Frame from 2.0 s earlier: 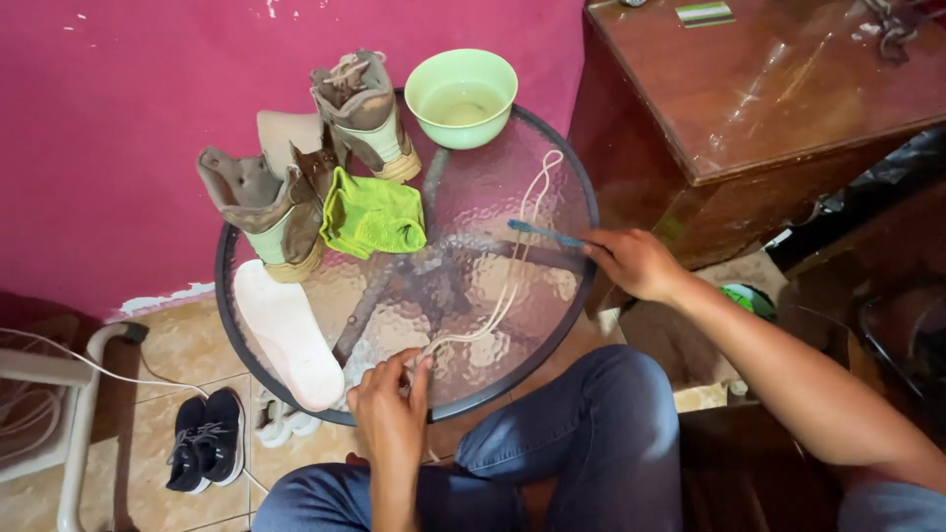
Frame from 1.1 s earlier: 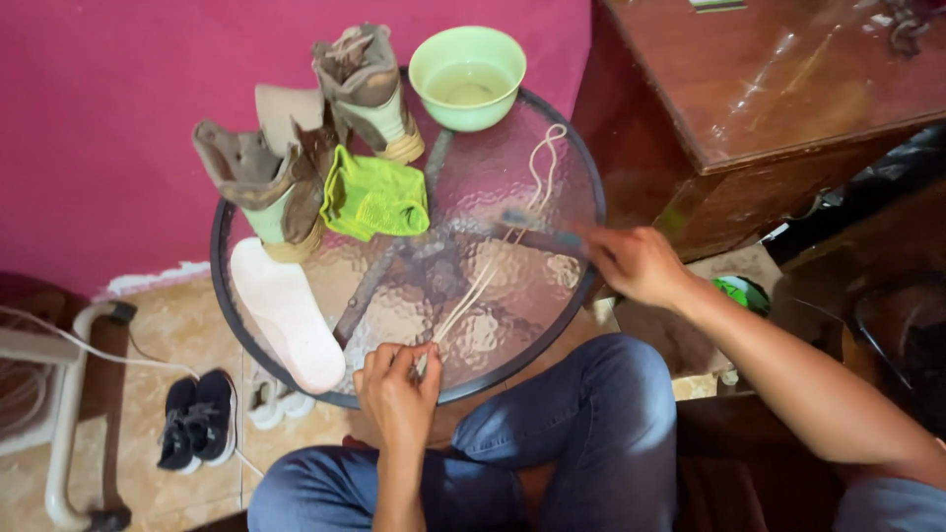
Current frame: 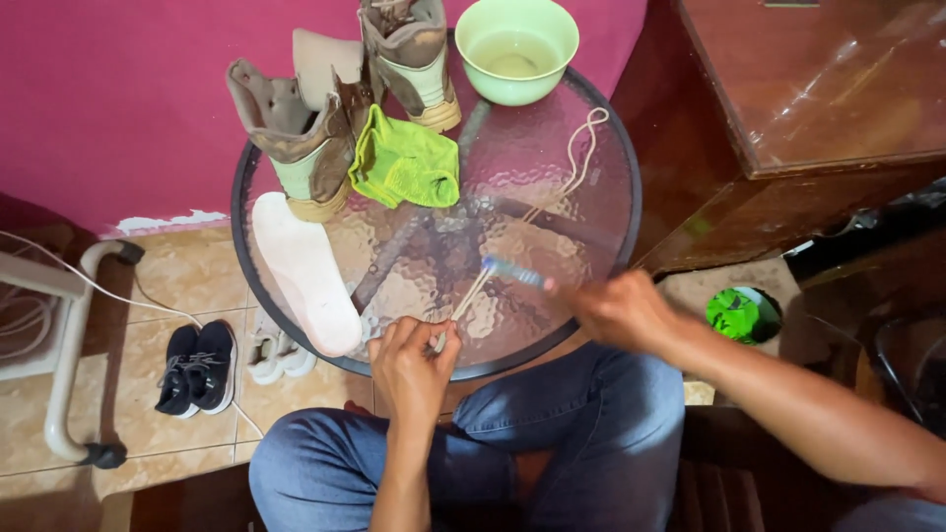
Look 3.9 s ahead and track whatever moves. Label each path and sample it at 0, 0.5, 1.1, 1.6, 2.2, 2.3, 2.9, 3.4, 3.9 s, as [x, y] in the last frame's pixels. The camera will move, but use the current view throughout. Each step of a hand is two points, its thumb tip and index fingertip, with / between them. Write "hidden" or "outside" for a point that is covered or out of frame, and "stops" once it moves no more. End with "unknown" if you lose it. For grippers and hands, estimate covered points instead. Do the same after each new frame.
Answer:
blue toothbrush: [528, 276] [550, 241] [581, 210] [552, 231] [531, 264] [536, 256] [528, 267] [511, 296] [542, 243]
right hand: [573, 307]/[571, 311] [606, 273]/[581, 252] [615, 246]/[596, 226] [598, 271]/[581, 255] [570, 295]/[566, 286] [574, 287]/[568, 283] [570, 310]/[575, 295] [555, 319]/[558, 318] [581, 279]/[563, 260]

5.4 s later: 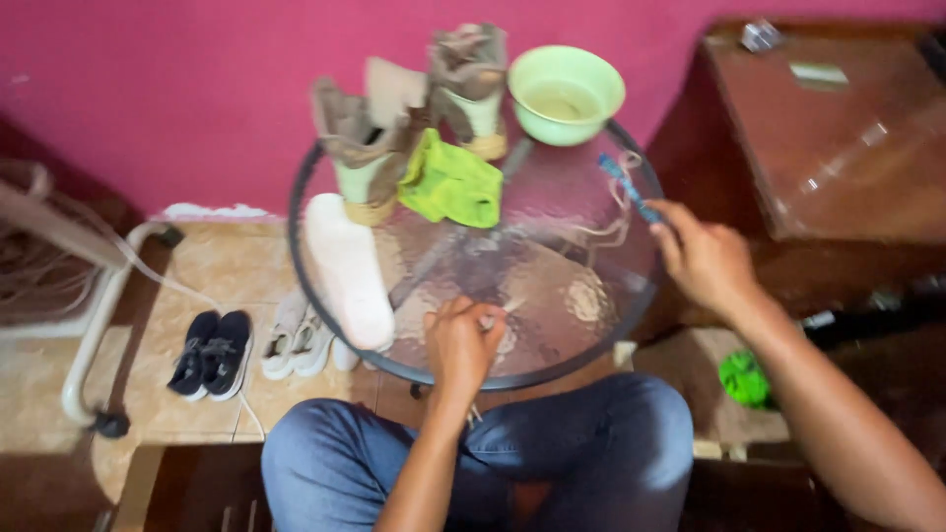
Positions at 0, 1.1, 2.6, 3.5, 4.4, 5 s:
blue toothbrush: [633, 194] [598, 118] [534, 302] [590, 253] [560, 282] [576, 259]
beige shoelace: [554, 248] [551, 259] [565, 236] [572, 238] [565, 245] [570, 238]
right hand: [657, 234]/[652, 209] [615, 117]/[610, 116] [580, 344]/[579, 344] [612, 308]/[602, 284] [613, 312]/[588, 296] [612, 296]/[600, 277]

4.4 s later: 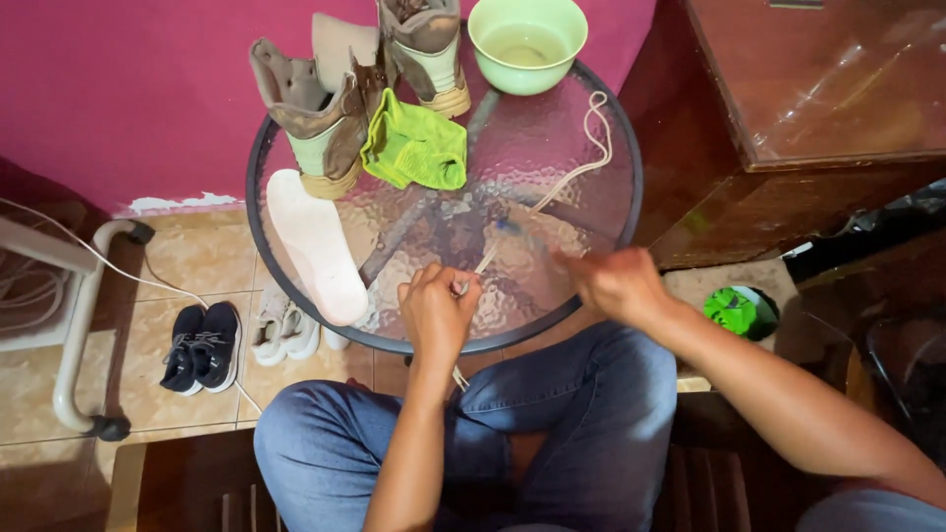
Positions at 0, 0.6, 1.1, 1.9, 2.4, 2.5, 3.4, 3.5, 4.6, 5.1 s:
blue toothbrush: [535, 244] [551, 219] [521, 275] [520, 276] [545, 236] [556, 211] [515, 265] [517, 276] [517, 276] [539, 234]
beige shoelace: [538, 205] [543, 197] [549, 198] [550, 191] [547, 191] [556, 183] [547, 188] stops
right hand: [590, 270]/[564, 256] [589, 254]/[576, 236] [566, 300]/[566, 299] [564, 308]/[554, 301] [584, 272]/[571, 254] [593, 253]/[581, 235] [555, 300]/[572, 309] [555, 302]/[577, 313] [562, 302]/[555, 298] [579, 269]/[568, 254]

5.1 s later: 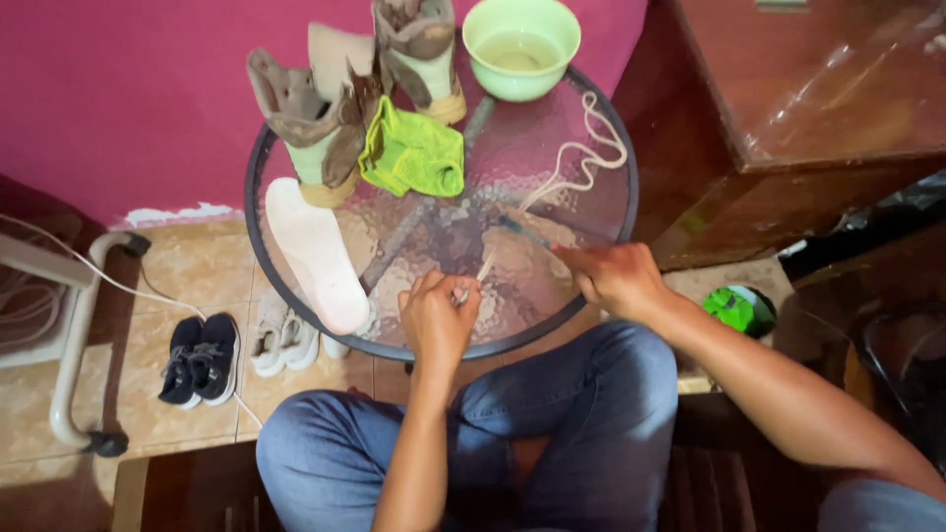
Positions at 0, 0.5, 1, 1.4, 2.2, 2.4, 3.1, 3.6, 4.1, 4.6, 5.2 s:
blue toothbrush: [535, 238] [535, 236] [517, 268] [515, 274] [520, 266] [521, 260] [519, 260] [511, 272] stops
left hand: [477, 290]/[470, 292] [476, 291]/[471, 294] [477, 290]/[471, 290] [477, 289]/[470, 291] [478, 289]/[471, 289] [479, 300]/[467, 283] [472, 314]/[458, 313] [451, 325]/[442, 329] [455, 306]/[446, 307] [442, 323]/[437, 321] [458, 324]/[449, 325]
right hand: [575, 272]/[564, 257] [573, 266]/[563, 259] [565, 296]/[577, 308] [559, 297]/[567, 306] [562, 290]/[565, 290] [560, 287]/[557, 282] [560, 286]/[558, 292] [552, 288]/[547, 294] stops

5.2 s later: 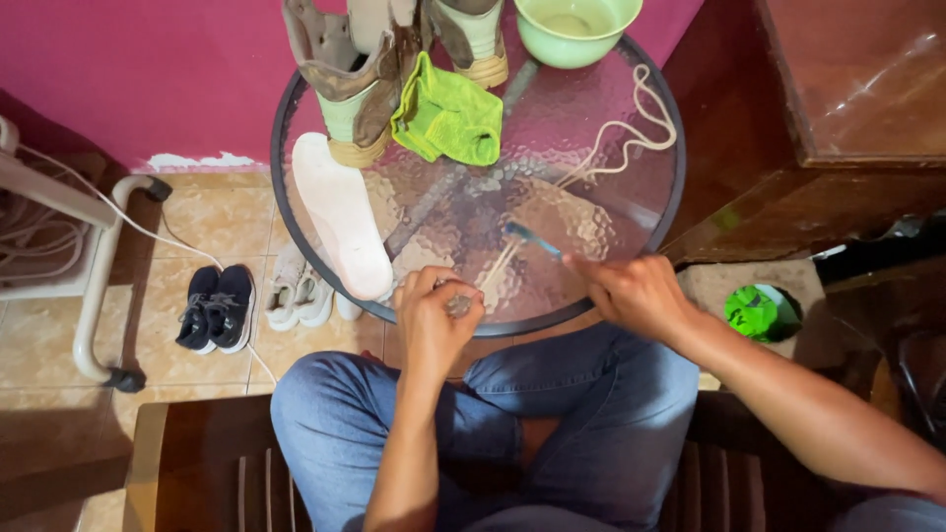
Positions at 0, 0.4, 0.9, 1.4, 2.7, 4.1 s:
blue toothbrush: [544, 245] [586, 184] [599, 12] [614, 9] [523, 273] [513, 277]
beige shoelace: [569, 177] [570, 180] [551, 185] [544, 192] [572, 181] [566, 178]
right hand: [587, 281]/[583, 279] [618, 235]/[620, 219] [636, 39]/[609, 26] [631, 22]/[624, 12] [579, 302]/[562, 294] [558, 305]/[551, 301]

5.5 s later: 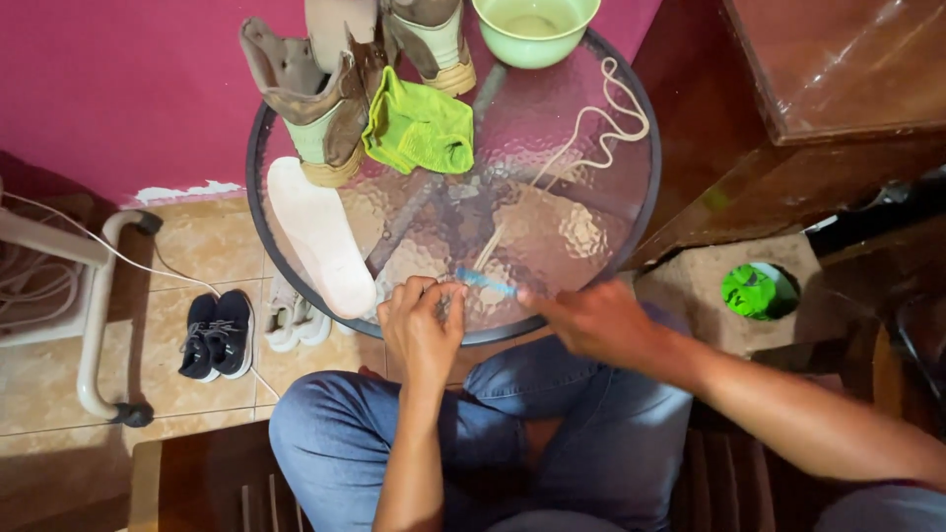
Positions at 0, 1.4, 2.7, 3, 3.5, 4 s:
blue toothbrush: [498, 287] [552, 211] [554, 216] [507, 291] [527, 257] [552, 217]
beige shoelace: [542, 179] [557, 173] [550, 177] [549, 182] [534, 205] [512, 231]
left hand: [466, 291]/[456, 296] [467, 299]/[457, 304] [453, 325]/[437, 318] [448, 328]/[438, 332] [433, 379]/[433, 372] [403, 414]/[402, 409]
right hand: [549, 316]/[531, 305] [587, 255]/[573, 236] [592, 253]/[577, 242] [552, 321]/[540, 314] [574, 286]/[550, 270] [600, 254]/[573, 229]

